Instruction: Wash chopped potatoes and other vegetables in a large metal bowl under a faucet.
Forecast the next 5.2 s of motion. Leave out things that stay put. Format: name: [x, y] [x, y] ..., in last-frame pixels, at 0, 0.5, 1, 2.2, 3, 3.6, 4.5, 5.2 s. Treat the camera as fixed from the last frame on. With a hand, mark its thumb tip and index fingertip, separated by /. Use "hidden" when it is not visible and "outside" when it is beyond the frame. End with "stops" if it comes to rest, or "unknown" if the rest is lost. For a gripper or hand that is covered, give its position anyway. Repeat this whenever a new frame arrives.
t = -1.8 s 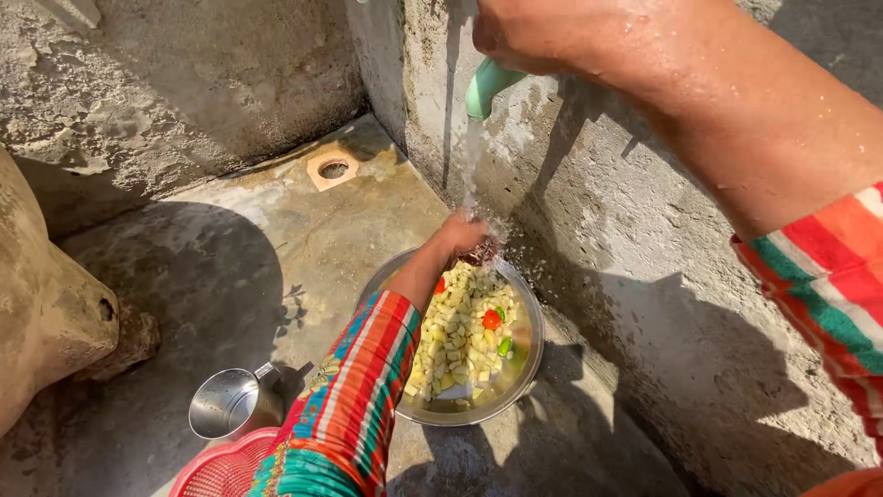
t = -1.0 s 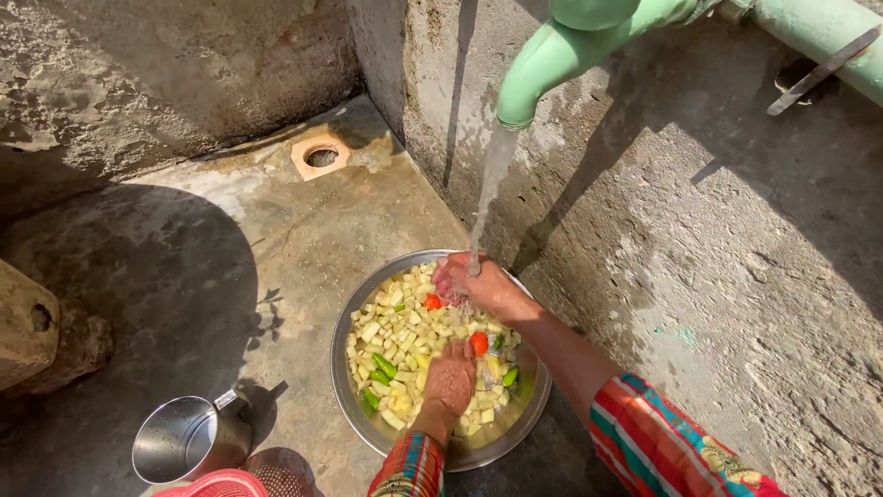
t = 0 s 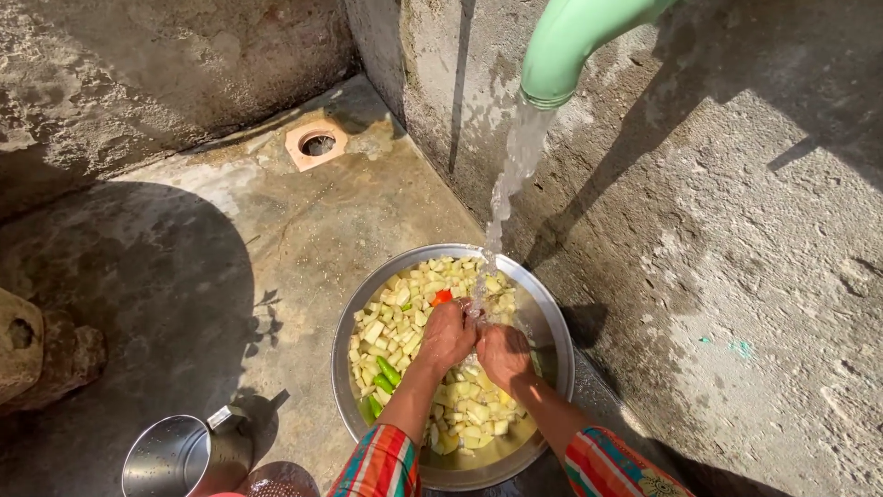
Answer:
red tomato: [443, 297] [435, 298] hidden hidden [440, 365] stops
red tomato: [502, 361] [502, 372] [499, 397] stops
left hand: [471, 321]/[472, 316] [473, 348]/[476, 306] [481, 339]/[465, 341] [465, 332]/[448, 335] [445, 308]/[444, 312] [489, 394]/[495, 373] [486, 355]/[482, 351] [473, 327]/[461, 333]
right hand: [480, 335]/[481, 338] [483, 334]/[501, 307] [487, 319]/[503, 333] [472, 312]/[480, 315] [460, 297]/[475, 309] [487, 294]/[490, 293] [528, 369]/[525, 341] [494, 332]/[505, 316]

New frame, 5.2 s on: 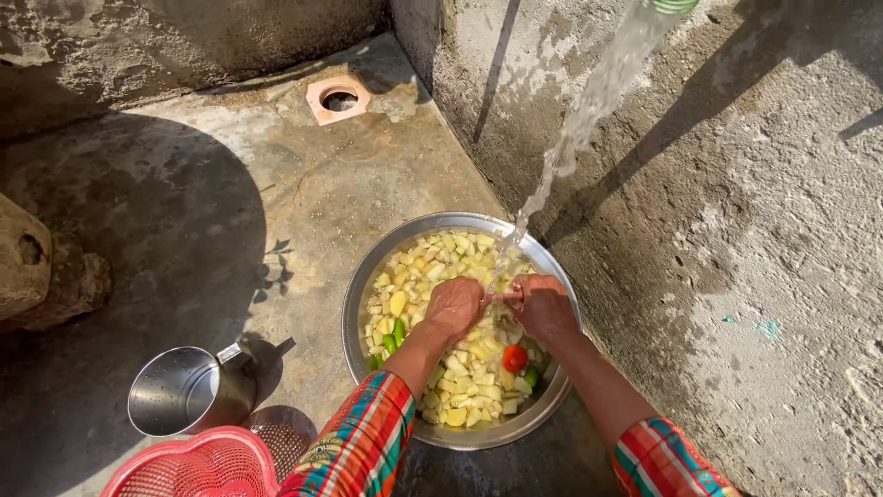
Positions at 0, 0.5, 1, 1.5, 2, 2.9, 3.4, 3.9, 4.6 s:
chopped potatoes and vegetables: [453, 329] [462, 330] [463, 327] [465, 328] [464, 327] [470, 320] [468, 328] [467, 320] [463, 313]
red tomato: [457, 327] [457, 327] [457, 327] [457, 327] [457, 327] [468, 324] [472, 265] stops
left hand: [486, 300]/[472, 305] [457, 274]/[458, 275] [510, 309]/[500, 296] [500, 288]/[486, 292] [512, 294]/[492, 296] [478, 300]/[457, 301] [466, 346]/[463, 298] [457, 290]/[438, 313] [436, 363]/[439, 349]
right hand: [507, 305]/[519, 291] [505, 347]/[512, 335] [519, 314]/[518, 291] [515, 293]/[516, 278] [518, 287]/[512, 276] [491, 292]/[507, 303] [488, 315]/[492, 338] [467, 341]/[483, 305] [467, 305]/[481, 325]

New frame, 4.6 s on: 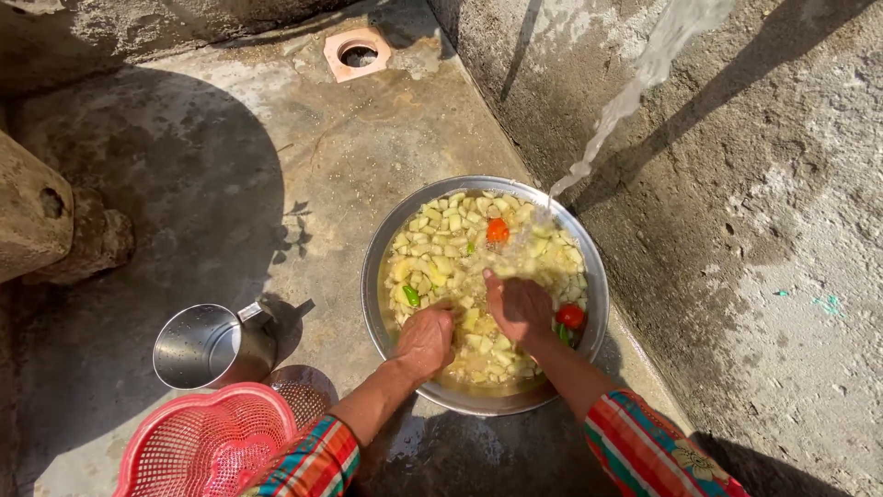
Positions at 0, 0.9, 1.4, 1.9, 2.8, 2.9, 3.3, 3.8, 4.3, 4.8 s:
chopped potatoes and vegetables: [483, 287] [491, 292] [497, 292] [491, 297] [486, 295] [488, 296] [507, 295] [494, 289] [496, 285] [502, 281]
left hand: [455, 338]/[458, 324] [480, 328]/[480, 341] [435, 314]/[427, 307] [509, 249]/[501, 262] [525, 234]/[517, 263] [520, 242]/[513, 266] [405, 301]/[411, 289] [448, 306]/[436, 299] [536, 262]/[535, 254] [531, 242]/[520, 239]
right hand: [487, 280]/[501, 300] [495, 313]/[509, 315] [476, 304]/[475, 309] [521, 273]/[523, 266] [533, 248]/[531, 246] [532, 251]/[527, 248] [529, 230]/[548, 242] [532, 286]/[524, 280] [554, 272]/[552, 264] [557, 271]/[559, 260]

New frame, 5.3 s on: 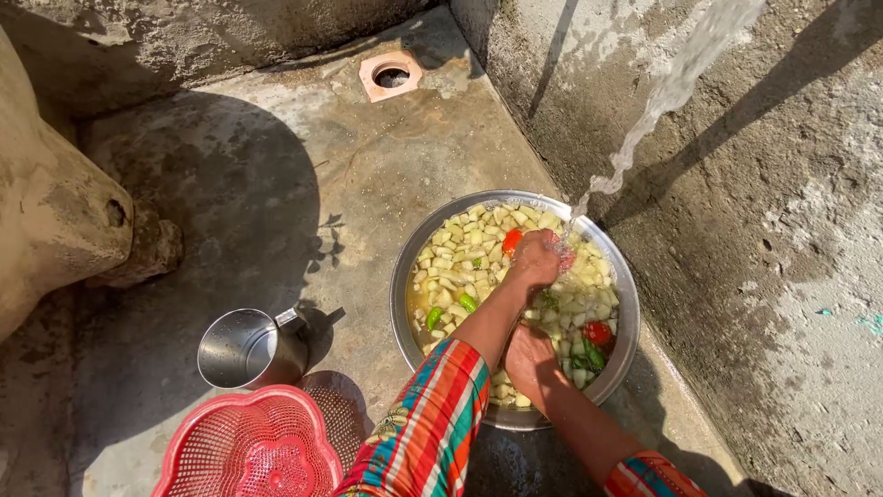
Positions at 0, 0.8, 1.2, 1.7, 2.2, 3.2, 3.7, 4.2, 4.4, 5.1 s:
large metal bowl: [515, 309] [515, 309] [515, 309] [515, 309] [515, 309] [515, 309] [521, 289] [517, 301] [520, 324] [541, 363]
chopped potatoes and vegetables: [510, 301] [503, 314] [501, 305] [496, 306] [501, 310] [547, 307] [547, 307] [547, 307] [545, 329] [535, 347]
left hand: [548, 255]/[555, 252] [460, 340]/[460, 338] [491, 299]/[469, 295] [476, 294]/[493, 251] [509, 332]/[485, 310] unknown
right hand: [513, 345]/[517, 335] [515, 334]/[530, 303] [516, 286]/[542, 312] [521, 320]/[527, 275] [533, 280]/[543, 311] [544, 214]/[537, 214] [536, 393]/[547, 385] [523, 425]/[518, 423] [539, 445]/[539, 437] outside/[581, 475]

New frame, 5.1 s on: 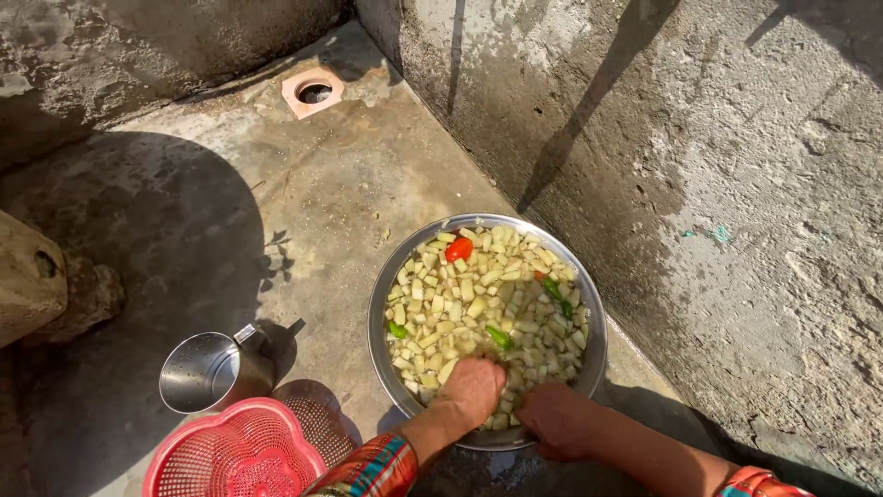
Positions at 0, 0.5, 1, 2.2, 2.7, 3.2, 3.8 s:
left hand: [486, 391]/[485, 393] [480, 393]/[481, 392] [458, 373]/[455, 378] [441, 289]/[416, 290] [423, 332]/[427, 316] [448, 328]/[422, 316] [456, 375]/[461, 360]
right hand: [534, 442]/[534, 423] [491, 386]/[491, 358] [491, 356]/[501, 347] [476, 290]/[505, 312] [498, 346]/[498, 333] [490, 329]/[500, 311] [521, 371]/[504, 337]

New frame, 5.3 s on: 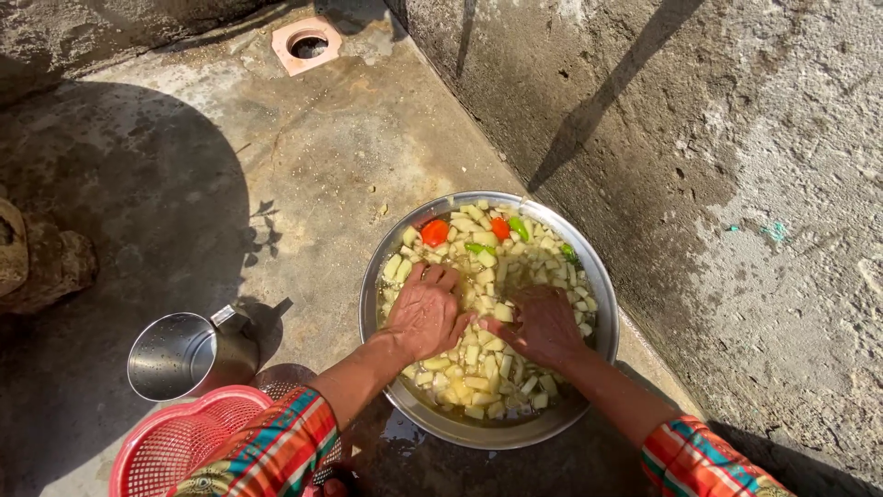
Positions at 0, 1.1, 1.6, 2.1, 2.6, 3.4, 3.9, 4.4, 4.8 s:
left hand: [474, 315]/[442, 293] [478, 318]/[460, 330] [495, 322]/[482, 326] [444, 318]/[410, 325] [443, 341]/[461, 315] [436, 399]/[431, 311] [445, 330]/[434, 330] [463, 367]/[464, 361] [470, 353]/[468, 345]
right hand: [487, 317]/[518, 319] [484, 316]/[479, 316] [508, 299]/[498, 324] [514, 282]/[521, 311] [491, 319]/[499, 310] [534, 374]/[522, 294] [515, 324]/[534, 316] [492, 381]/[495, 352] [489, 355]/[489, 338]

